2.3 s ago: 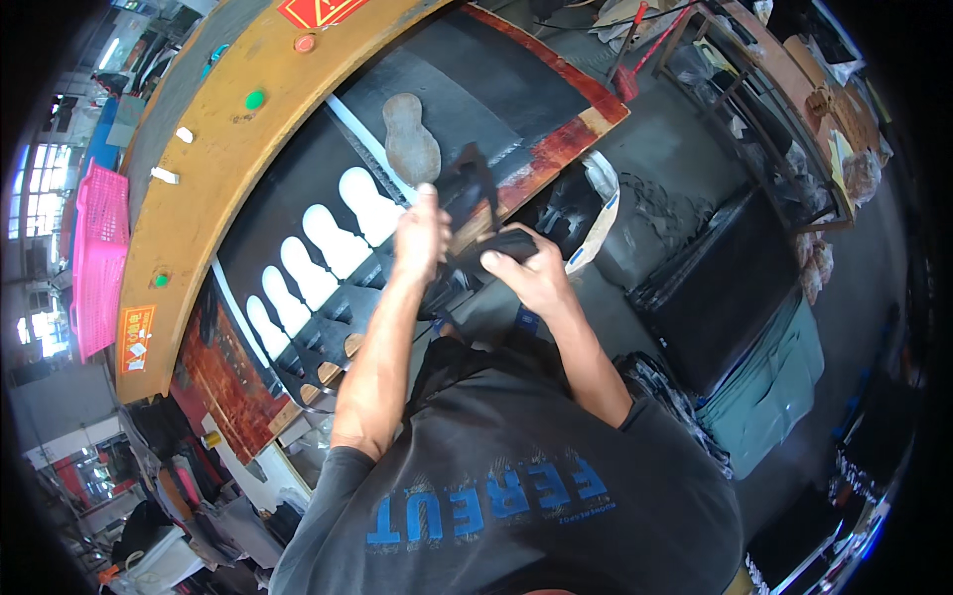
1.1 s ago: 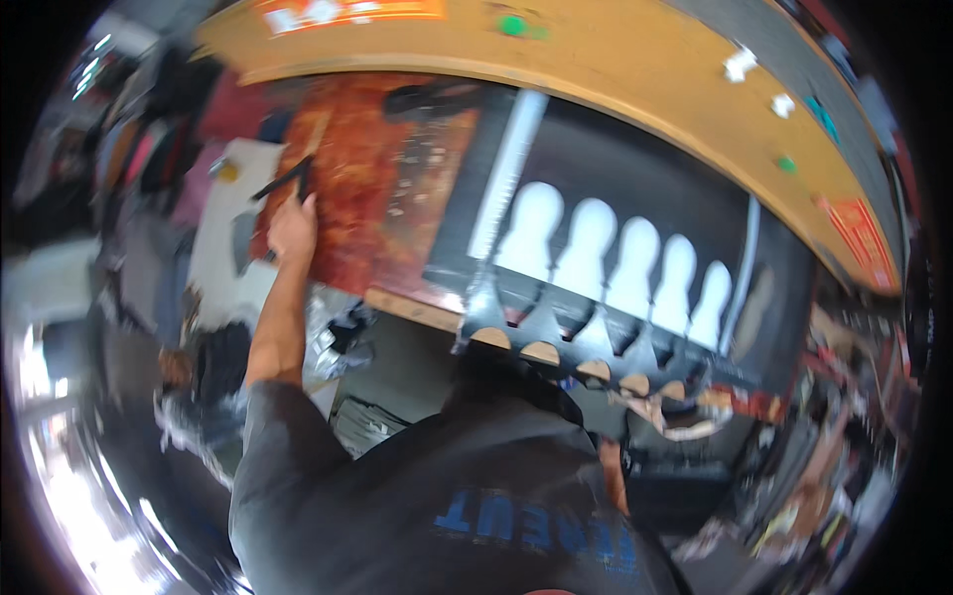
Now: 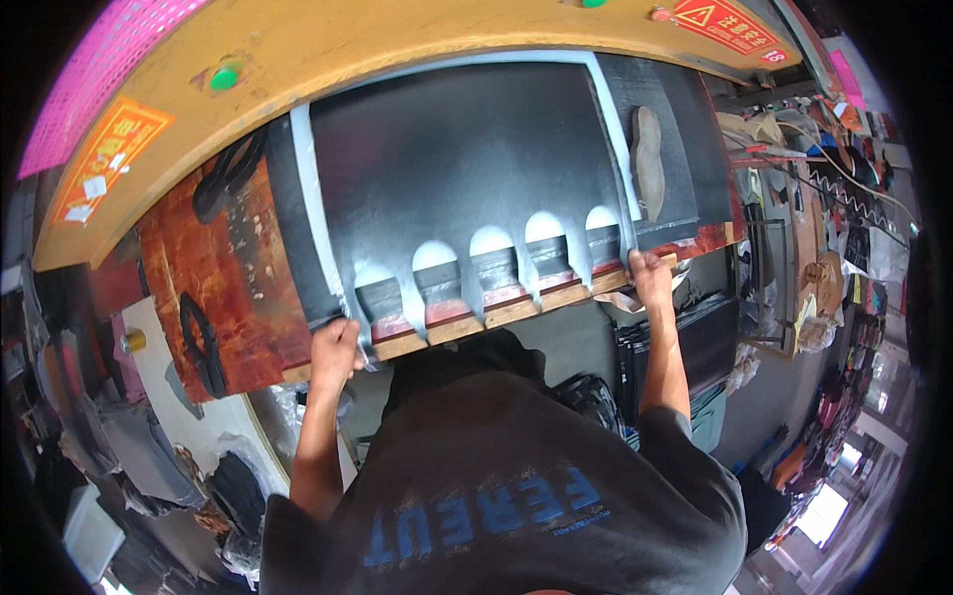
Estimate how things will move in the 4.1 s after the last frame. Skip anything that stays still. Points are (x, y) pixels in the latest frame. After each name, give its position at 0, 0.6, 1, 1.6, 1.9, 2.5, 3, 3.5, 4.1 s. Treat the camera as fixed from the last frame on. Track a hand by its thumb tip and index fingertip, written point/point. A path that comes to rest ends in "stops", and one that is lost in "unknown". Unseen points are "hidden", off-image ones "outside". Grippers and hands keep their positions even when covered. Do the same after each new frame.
sole-shaped metal cutting die: (648, 164) (648, 141) (422, 144) (354, 172) (361, 167) (373, 189) hidden hidden (347, 179)
black rubber sheet with sole-shaped holes: (469, 201) (462, 189) (434, 192) (390, 173) (392, 165) stops
red wooden sliding press table with cutting mat: (447, 208) (447, 208) (447, 208) (447, 208) (452, 228) (450, 210) (415, 178) (409, 179) (434, 212)
left hand: (356, 319)/(362, 332) (358, 307)/(367, 312) (373, 313)/(382, 317) (371, 320)/(382, 325) (367, 320)/(378, 324) (356, 303)/(368, 309) (317, 214)/(318, 216) (312, 194)/(313, 210) (343, 286)/(346, 305)
right hand: (630, 252)/(629, 266) (633, 161)/(653, 143) (439, 191)/(454, 147) (345, 224)/(365, 160) (349, 218)/(368, 155) (444, 192)/(463, 172) (573, 79)/(591, 57) (446, 172)/(452, 172) (349, 222)/(348, 177)

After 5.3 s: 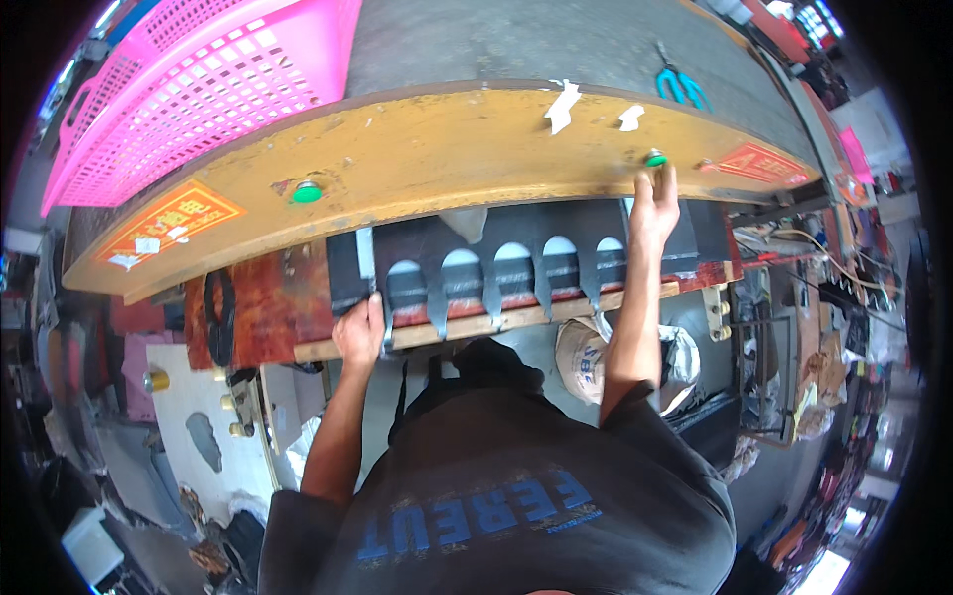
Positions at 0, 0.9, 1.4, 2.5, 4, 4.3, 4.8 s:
sole-shaped metal cutting die: (465, 220) (468, 246) (470, 261) hidden (555, 262) (574, 248) (569, 223)
red wooden sliding press table with cutting mat: (454, 268) (461, 263) (470, 309) (456, 253) (476, 322) (476, 322) (466, 278)
left hand: (375, 296)/(372, 313) (364, 285)/(366, 303) (390, 396)/(392, 411) (359, 262)/(359, 279) (390, 417)/(393, 431) (389, 409)/(392, 423) (374, 347)/(376, 359)
right hand: (639, 177)/(663, 158) (542, 276)/(549, 261) (471, 316)/(467, 274) (624, 186)/(649, 164) (558, 322)/(567, 276) (561, 299)/(574, 265) (558, 263)/(597, 221)

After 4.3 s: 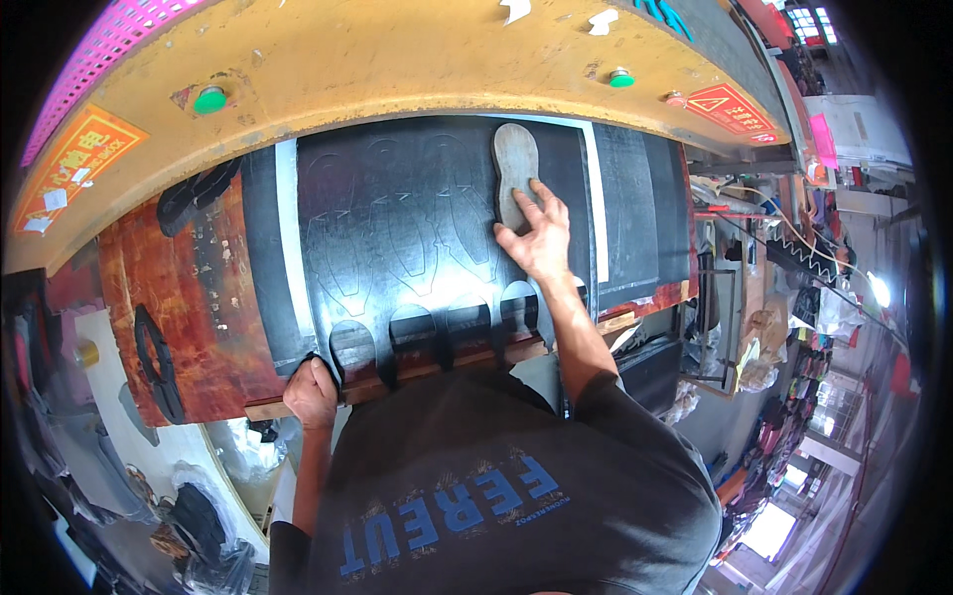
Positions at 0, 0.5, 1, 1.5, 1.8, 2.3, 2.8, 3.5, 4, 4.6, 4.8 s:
sole-shaped metal cutting die: (517, 177) (513, 150) (509, 141) (506, 132) (503, 126) (507, 170) (565, 179) (603, 243) stops
red wooden sliding press table with cutting mat: (402, 253) (394, 206) (384, 169) (397, 168) (408, 182) (403, 233) (415, 233) (405, 261) (397, 268) (395, 268) (389, 267)
left hand: (315, 360)/(319, 375) (293, 290)/(298, 305) (275, 193)/(275, 207) (267, 188)/(268, 206) (271, 235)/(270, 250) (299, 352)/(301, 369) (306, 353)/(310, 366) (289, 330)/(291, 337) (287, 333)/(286, 336) (278, 333)/(278, 336) (288, 353)/(287, 357)
right hand: (501, 231)/(517, 194) (499, 191)/(545, 150) (584, 128)/(607, 106) (496, 180)/(501, 183) (501, 228)/(509, 231) (494, 225)/(515, 185) (547, 232)/(569, 197) (607, 254)/(633, 232) (568, 280)/(584, 253) (539, 296)/(540, 282) (565, 289)/(576, 268)

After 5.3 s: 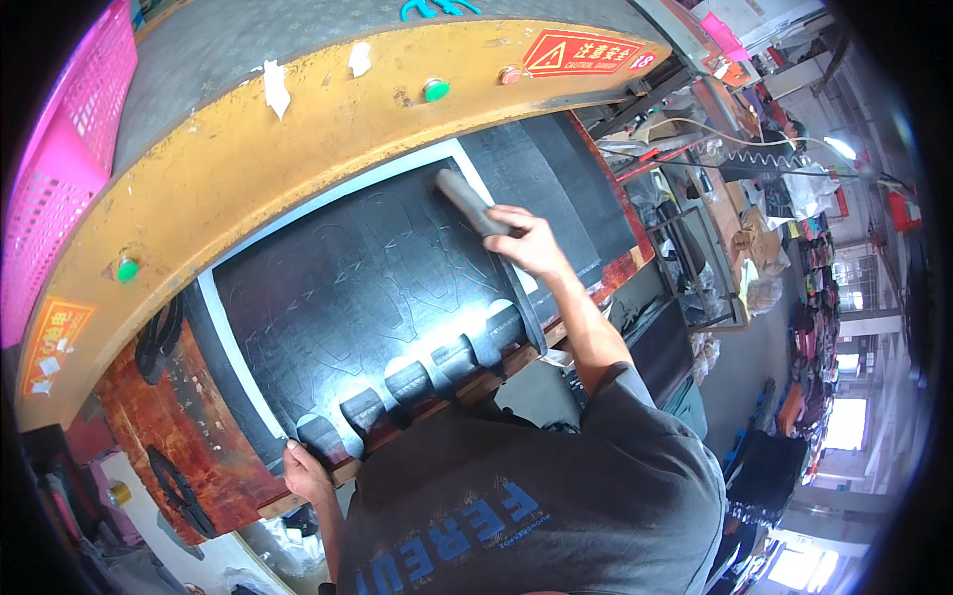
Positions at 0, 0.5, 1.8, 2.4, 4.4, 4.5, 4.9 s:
sole-shaped metal cutting die: (471, 204) (546, 220) stops
black rubber sheet with sole-shaped holes: (372, 290) (369, 291) (384, 329) stops
red wooden sliding press table with cutting mat: (350, 305) (342, 326) stops
bunch of black cut rubber sole pieces: hidden hidden (277, 340) hidden hidden (440, 313) (493, 148)
left hand: (291, 441)/(302, 447) (283, 431)/(301, 433) (279, 414)/(305, 422) (334, 398)/(333, 412) (427, 348)/(428, 363) (419, 348)/(426, 363) (468, 334)/(471, 347)
right hand: (490, 251)/(489, 219) (544, 250)/(551, 236) (284, 339)/(288, 339) (399, 405)/(353, 398) (487, 350)/(445, 346) (459, 310)/(432, 305) (525, 166)/(498, 149)

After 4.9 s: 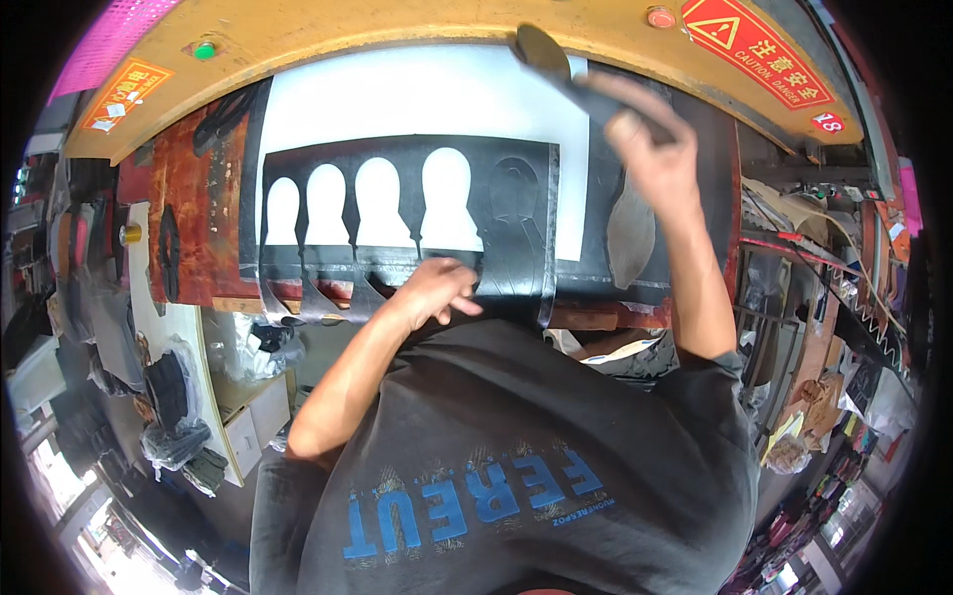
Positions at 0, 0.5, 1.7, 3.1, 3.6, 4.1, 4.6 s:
bunch of black cut rubber sole pieces: (584, 86) (521, 222) (405, 184) (517, 245) (537, 286) (426, 111) (333, 205)
bunch of black rubber inner cutouts: hidden hidden hidden hidden hidden (545, 393) (590, 334)
left hand: (472, 273)/(468, 287) (482, 259)/(478, 273) (388, 204)/(380, 176) (527, 185)/(517, 214) (554, 255)/(509, 254) (403, 45)/(371, 98) (279, 160)/(314, 189)
right hand: (610, 125)/(595, 93) (534, 259)/(525, 222) (460, 147)/(456, 147) (537, 257)/(526, 250) (543, 306)/(528, 298) (593, 414)/(577, 389) (617, 331)/(612, 332)

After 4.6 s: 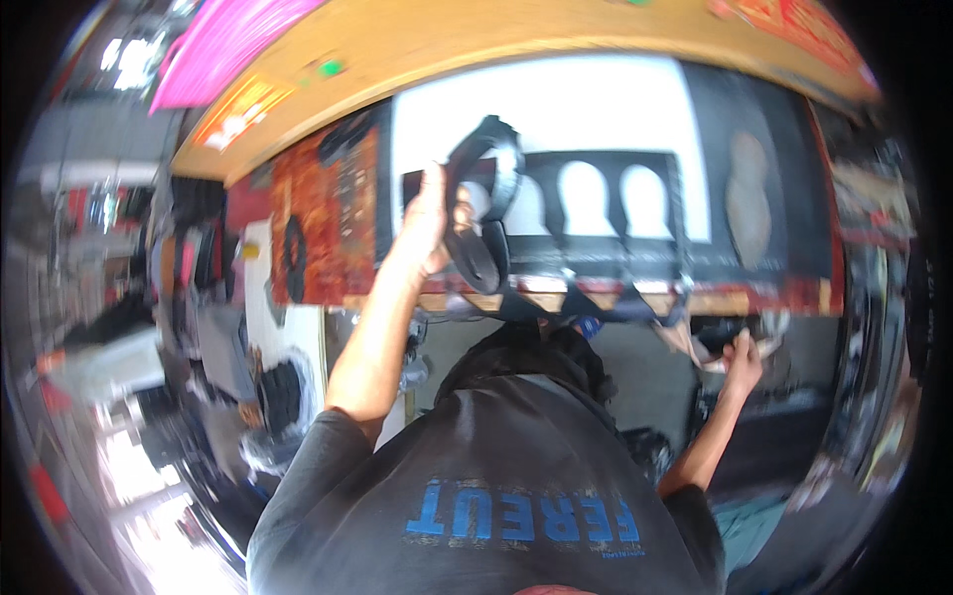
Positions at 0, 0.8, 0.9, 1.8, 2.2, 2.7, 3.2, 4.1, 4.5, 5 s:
black rubber sheet with sole-shaped holes: (551, 223) (568, 235) (579, 235) (548, 232) (574, 329) (598, 463) (575, 552) (590, 523) stops
bunch of black cut rubber sole pieces: (484, 204) (301, 253) (303, 254) hidden hidden hidden hidden hidden hidden hidden
left hand: (429, 161)/(463, 190) (315, 256)/(305, 258) (318, 253)/(306, 252) (410, 268)/(411, 277) (485, 291)/(486, 290) (627, 431)/(623, 424) outside (662, 348)/(652, 350) (755, 401)/(745, 397) (760, 422)/(753, 420)
right hand: (746, 329)/(740, 333) (720, 269)/(734, 271) (725, 272)/(737, 274) (642, 263)/(655, 251) (599, 440)/(594, 444) (521, 525)/(526, 522) outside (646, 512)/(644, 508) (694, 487)/(689, 485) (741, 475)/(739, 472)

